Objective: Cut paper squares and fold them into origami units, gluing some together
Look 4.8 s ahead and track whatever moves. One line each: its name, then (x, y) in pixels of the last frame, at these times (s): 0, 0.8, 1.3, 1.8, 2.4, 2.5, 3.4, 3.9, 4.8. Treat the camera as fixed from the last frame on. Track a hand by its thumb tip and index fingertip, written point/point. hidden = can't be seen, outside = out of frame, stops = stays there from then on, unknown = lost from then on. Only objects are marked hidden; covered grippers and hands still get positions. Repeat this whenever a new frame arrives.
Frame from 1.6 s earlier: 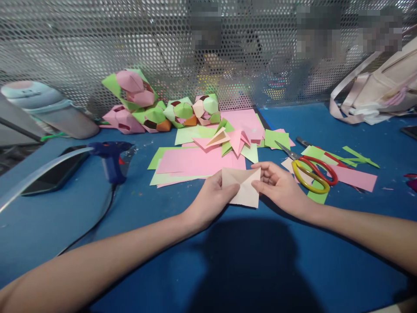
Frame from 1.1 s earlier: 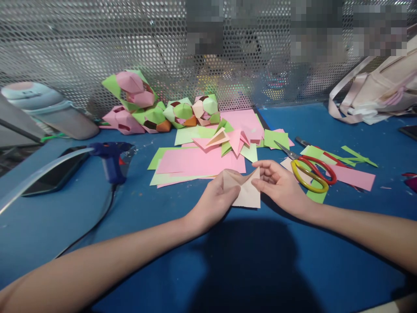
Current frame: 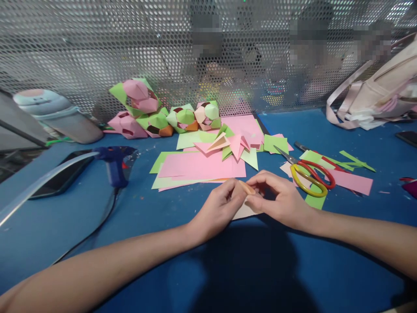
right hand: (249, 198)/(247, 190) (254, 195)/(254, 196) (252, 195)/(249, 197) (250, 195)/(251, 199) (255, 194)/(246, 195) (256, 196)/(245, 196) (251, 198)/(246, 194) (250, 196)/(248, 199) (249, 195)/(247, 199)

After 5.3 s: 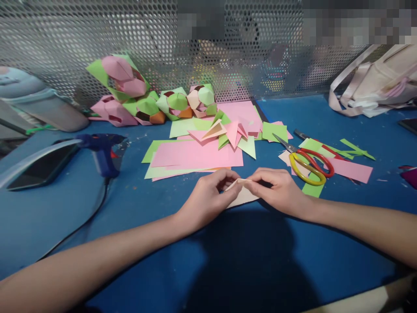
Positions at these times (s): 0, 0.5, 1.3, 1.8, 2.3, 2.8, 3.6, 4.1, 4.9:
right hand: (247, 183)/(245, 188) (249, 184)/(246, 190) (251, 179)/(244, 180) (246, 186)/(248, 180) (248, 183)/(254, 185) (252, 184)/(251, 190) (245, 185)/(245, 178) (245, 185)/(246, 184) (244, 190)/(248, 187)

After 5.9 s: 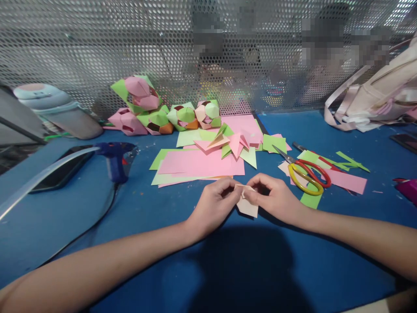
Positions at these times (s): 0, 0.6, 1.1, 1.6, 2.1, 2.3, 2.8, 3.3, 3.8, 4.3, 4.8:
peach origami paper: (247, 201) (249, 200) (249, 201) (248, 197) (246, 192) (245, 193) (245, 194) stops
right hand: (246, 191)/(247, 194) (248, 189)/(248, 194) (248, 190)/(249, 197) (248, 189)/(246, 192) (251, 185)/(252, 191) (247, 194)/(248, 191) (248, 194)/(253, 191) (253, 191)/(252, 195) (251, 195)/(249, 193) (250, 194)/(247, 187) (248, 189)/(248, 188)

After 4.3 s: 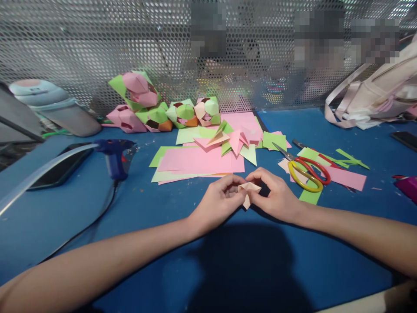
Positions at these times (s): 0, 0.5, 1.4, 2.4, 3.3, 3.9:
left hand: (249, 190)/(248, 188) (245, 184)/(247, 187) (243, 184)/(245, 184) (239, 181)/(240, 185) (246, 182)/(241, 186) (244, 191)/(239, 189)
right hand: (250, 191)/(247, 184) (248, 185)/(248, 185) (248, 186)/(255, 194) (249, 186)/(249, 190) (249, 185)/(252, 192) (247, 191)/(253, 194)

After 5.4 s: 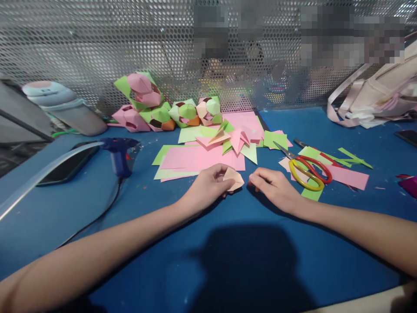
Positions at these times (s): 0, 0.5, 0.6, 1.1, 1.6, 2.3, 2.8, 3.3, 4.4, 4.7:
peach origami paper: (233, 180) (226, 175) (225, 176) (227, 175) (226, 176) (200, 166) (204, 164) stops
pink origami paper: (237, 141) (237, 141) (237, 141) (237, 141) (234, 139) (244, 148) (232, 186) (233, 183) (238, 187) (239, 183)
left hand: (236, 182)/(236, 176) (230, 168)/(231, 171) (229, 167)/(230, 171) (227, 166)/(230, 171) (225, 166)/(226, 173) (201, 149)/(204, 142) (229, 177)/(232, 174) (227, 177)/(230, 179) (229, 181)/(230, 170) (232, 186)/(231, 174)
right hand: (251, 176)/(252, 188) (253, 174)/(251, 167) (253, 172)/(251, 163) (250, 176)/(251, 161) (249, 153)/(241, 148) (258, 159)/(255, 147) (251, 188)/(241, 184) (248, 185)/(246, 188) (243, 182)/(243, 176) (243, 181)/(244, 175)

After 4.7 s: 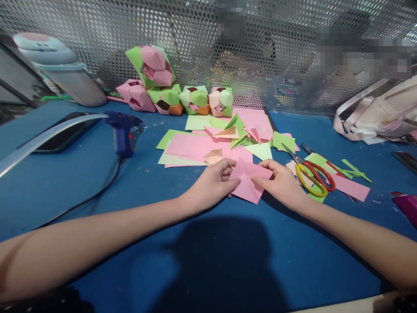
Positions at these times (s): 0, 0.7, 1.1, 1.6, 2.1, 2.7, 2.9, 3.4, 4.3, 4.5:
pink origami paper: (250, 180) (250, 188) stops
left hand: (244, 181)/(242, 170) (237, 179)/(243, 181) (235, 178)/(240, 181) (234, 180)/(236, 183) stops
right hand: (254, 178)/(254, 172) (258, 178)/(254, 180) (257, 184)/(251, 184) (261, 191)/(256, 192) (262, 195)/(257, 196) (262, 196)/(259, 197) (262, 198)/(260, 198) (263, 200)/(257, 199) stops

